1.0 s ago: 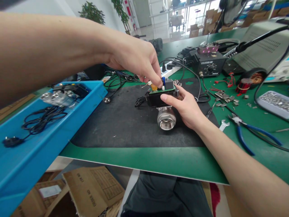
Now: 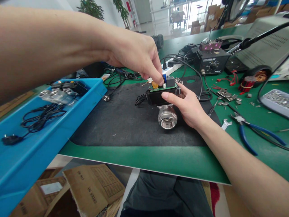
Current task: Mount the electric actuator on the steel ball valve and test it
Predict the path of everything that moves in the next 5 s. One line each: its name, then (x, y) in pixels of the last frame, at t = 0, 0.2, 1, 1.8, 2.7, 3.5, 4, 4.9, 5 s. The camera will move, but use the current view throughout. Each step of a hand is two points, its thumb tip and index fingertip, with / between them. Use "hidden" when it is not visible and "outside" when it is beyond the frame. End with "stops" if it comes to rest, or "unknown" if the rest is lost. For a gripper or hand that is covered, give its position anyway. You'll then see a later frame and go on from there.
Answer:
left hand: (165, 85)/(159, 82) (165, 85)/(159, 82) (165, 85)/(159, 82) (164, 85)/(158, 82) (165, 82)/(157, 79) (154, 68)/(155, 75) (159, 75)/(163, 79) (150, 52)/(149, 64) (144, 67)/(144, 73)

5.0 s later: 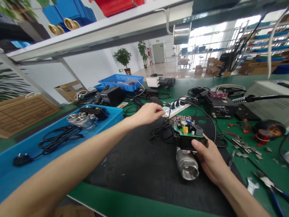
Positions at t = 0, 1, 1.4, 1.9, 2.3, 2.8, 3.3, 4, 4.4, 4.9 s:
electric actuator with steel ball valve: (188, 149) (189, 147) (191, 146) (190, 145) (190, 145) (190, 144) (191, 141) stops
black power plug with cord: hidden hidden (164, 103) (168, 104) (169, 106) (171, 106) stops
left hand: (167, 113)/(165, 115) (170, 106)/(169, 103) (166, 105)/(166, 101) (169, 107)/(168, 103) (169, 108)/(169, 104) (171, 109)/(171, 105) stops
right hand: (191, 140)/(190, 127) (195, 136)/(193, 127) (195, 135)/(192, 126) (194, 135)/(193, 126) (194, 135)/(192, 126) (194, 134)/(193, 124) (197, 131)/(191, 125) (198, 130)/(192, 126) stops

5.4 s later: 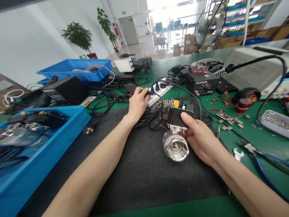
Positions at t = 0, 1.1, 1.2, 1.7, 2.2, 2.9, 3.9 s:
electric actuator with steel ball valve: (177, 128) (177, 128) (177, 128) (177, 127) (177, 131) (174, 136) (169, 146)
black power plug with cord: (149, 92) (149, 92) (149, 92) (146, 90) (141, 91) (134, 106) hidden
left hand: (150, 95)/(150, 89) (149, 96)/(149, 89) (149, 96)/(149, 89) (147, 93)/(146, 86) (144, 92)/(143, 87) (137, 108)/(133, 107) (164, 121)/(163, 120)
right hand: (182, 114)/(175, 110) (183, 114)/(172, 114) (184, 113)/(173, 114) (185, 113)/(173, 113) (182, 116)/(174, 111) (178, 123)/(176, 109) (166, 144)/(171, 115)

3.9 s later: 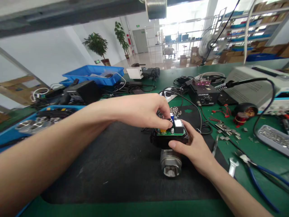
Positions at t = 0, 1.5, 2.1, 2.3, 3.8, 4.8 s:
left hand: (168, 126)/(167, 125) (180, 130)/(175, 128) (180, 129)/(172, 128) (179, 129)/(172, 129) (178, 130)/(174, 129) (178, 125)/(172, 123)
right hand: (168, 144)/(173, 122) (177, 142)/(176, 124) (177, 142)/(176, 123) (177, 142)/(176, 123) (178, 142)/(177, 123) (178, 140)/(176, 124)

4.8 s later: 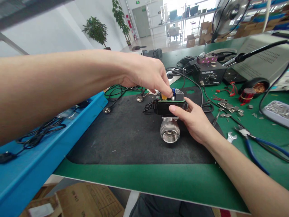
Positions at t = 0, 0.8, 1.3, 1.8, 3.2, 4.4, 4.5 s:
electric actuator with steel ball valve: (170, 116) (170, 116) (171, 116) (170, 115) (170, 114) (173, 108) (173, 108)
black power plug with cord: (140, 98) (140, 98) (140, 98) (140, 98) (153, 78) (154, 83) (153, 83)
right hand: (171, 108)/(172, 97) (171, 108)/(172, 97) (171, 109)/(172, 97) (170, 106)/(173, 96) (171, 103)/(175, 94) (174, 94)/(172, 96) (177, 95)/(173, 97)

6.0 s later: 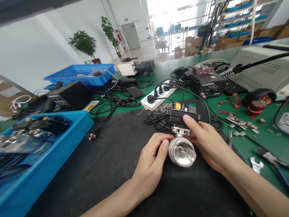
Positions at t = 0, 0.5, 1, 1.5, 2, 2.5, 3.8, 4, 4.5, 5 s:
electric actuator with steel ball valve: (182, 131) (182, 132) (182, 133) (182, 134) (182, 134) (183, 145) (168, 156) (166, 150) (160, 139) (162, 153)
left hand: (168, 142)/(175, 140) (168, 143)/(175, 140) (168, 143)/(175, 141) (168, 145)/(175, 142) (168, 146)/(174, 142) (165, 145)/(161, 134) (175, 180)/(141, 136) (171, 177)/(141, 131) (153, 140)/(145, 123) (171, 190)/(139, 134)
right hand: (184, 117)/(176, 119) (185, 117)/(176, 119) (184, 118)/(177, 117) (185, 119)/(177, 116) (185, 119)/(177, 119) (191, 129)/(178, 119) (179, 134)/(169, 130) (185, 133)/(176, 126) (176, 143)/(172, 126) (179, 168)/(173, 131)

